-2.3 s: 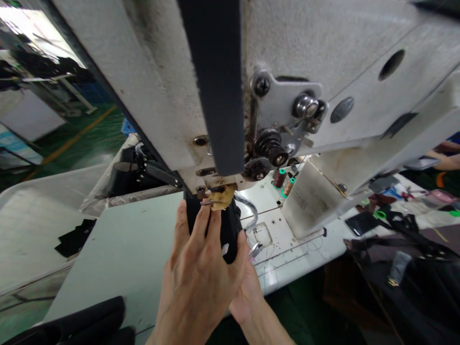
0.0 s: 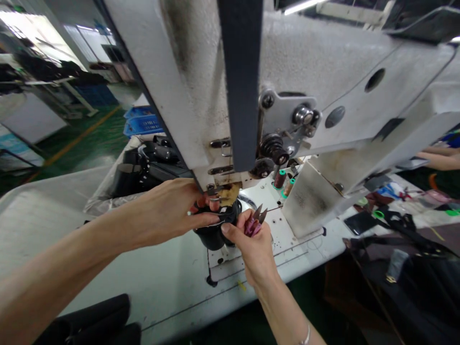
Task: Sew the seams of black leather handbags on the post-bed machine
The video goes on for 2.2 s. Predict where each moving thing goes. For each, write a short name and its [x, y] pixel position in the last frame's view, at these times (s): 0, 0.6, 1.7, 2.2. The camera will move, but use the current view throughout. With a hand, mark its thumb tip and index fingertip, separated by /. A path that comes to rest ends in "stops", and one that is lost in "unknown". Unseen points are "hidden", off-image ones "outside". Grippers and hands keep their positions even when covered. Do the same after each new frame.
pink thread snips: [254, 222] [252, 220] [259, 221] [247, 215]
left hand: [215, 215]/[215, 205] [213, 229]/[222, 218] [192, 233]/[224, 215] [202, 223]/[213, 211]
right hand: [224, 224]/[241, 230] [223, 222]/[240, 229] [229, 217]/[235, 204] [222, 209]/[232, 202]

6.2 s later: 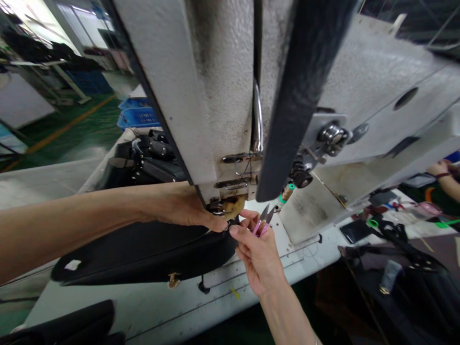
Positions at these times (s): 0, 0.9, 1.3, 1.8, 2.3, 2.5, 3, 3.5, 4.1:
black leather handbag: [147, 251] [139, 235] [138, 240] [135, 244] [134, 240] [135, 243] [136, 242] [136, 254] [141, 283]
pink thread snips: [262, 222] [257, 226] [255, 236] [254, 235] [261, 243] [261, 243] [260, 234] [257, 240] [257, 240]
right hand: [232, 227]/[243, 214] [230, 226]/[243, 219] [226, 236]/[242, 219] [224, 232]/[240, 219] [224, 237]/[237, 225] [224, 237]/[237, 224] [225, 230]/[236, 215] [227, 230]/[232, 219] [230, 228]/[230, 220]

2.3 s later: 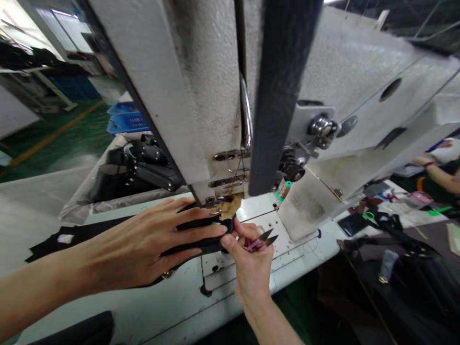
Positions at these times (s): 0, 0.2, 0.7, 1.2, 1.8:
black leather handbag: [129, 247] [130, 250] [131, 249] [131, 261] [139, 291]
pink thread snips: [260, 241] [260, 241] [259, 232] [256, 239] [256, 239]
left hand: [191, 246]/[218, 238] [192, 247]/[219, 240] [195, 242]/[221, 225] [197, 242]/[222, 224] [199, 246]/[220, 221]
right hand: [223, 239]/[235, 225] [223, 238]/[235, 225] [223, 231]/[234, 215] [225, 230]/[229, 220] [228, 229]/[228, 221]

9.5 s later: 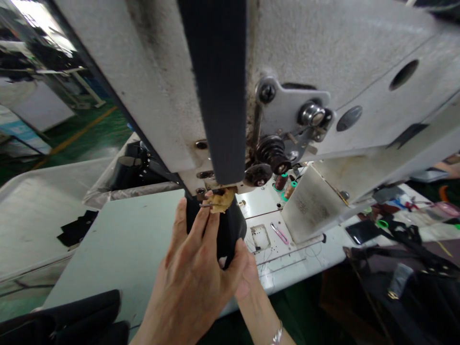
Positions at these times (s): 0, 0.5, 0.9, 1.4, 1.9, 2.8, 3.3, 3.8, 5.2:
black leather handbag: [221, 228] [221, 217] [225, 215] [218, 226] [214, 227] [214, 229] [212, 228] [204, 220] [153, 233]
left hand: [237, 240]/[221, 206] [233, 223]/[222, 196] [231, 211]/[224, 205] [229, 218]/[225, 201] [193, 247]/[217, 229] [190, 241]/[219, 223] [189, 241]/[219, 221] [195, 240]/[220, 217] [184, 228]/[209, 213]
right hand: [235, 240]/[226, 233] [235, 228]/[234, 217] [234, 223]/[234, 210] [239, 217]/[255, 205] [234, 188]/[232, 191] [236, 187]/[236, 189] [229, 189]/[230, 190] unknown

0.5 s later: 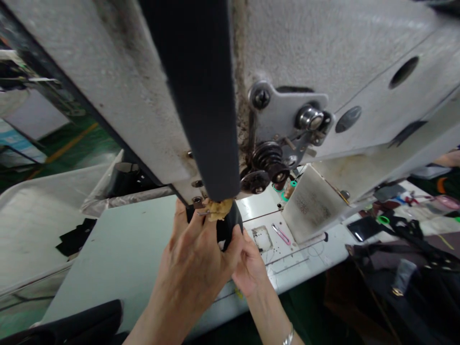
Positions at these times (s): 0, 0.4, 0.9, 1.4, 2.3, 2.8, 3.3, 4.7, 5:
black leather handbag: [221, 222] [225, 220] [217, 232] [214, 233] [214, 234] [213, 234] [204, 227] [151, 243] [138, 248]
left hand: [233, 228]/[221, 201] [231, 216]/[223, 210] [229, 223]/[225, 206] [193, 256]/[217, 236] [190, 249]/[219, 229] [188, 249]/[218, 227] [195, 248]/[219, 223] [183, 236]/[208, 219] [188, 240]/[212, 219]
right hand: [236, 233]/[234, 221] [234, 227]/[234, 214] [239, 221]/[255, 207] [233, 192]/[232, 194] [235, 190]/[235, 192] [228, 192]/[230, 193] unknown

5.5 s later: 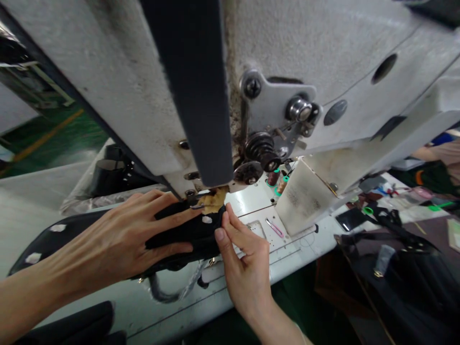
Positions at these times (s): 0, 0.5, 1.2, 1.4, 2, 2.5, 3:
black leather handbag: [129, 244] [131, 242] [122, 247] [123, 245] [115, 261] [112, 282] [143, 294]
left hand: [183, 240]/[201, 211] [184, 238]/[200, 207] [173, 233]/[203, 219] [173, 232]/[204, 221] [177, 235]/[208, 219] [183, 242]/[210, 217] [189, 248]/[211, 213]
right hand: [219, 234]/[217, 214] [217, 227]/[220, 207] [214, 219]/[225, 199] [215, 226]/[229, 204] [216, 223]/[225, 203] [221, 226]/[227, 205] [235, 230]/[235, 216]

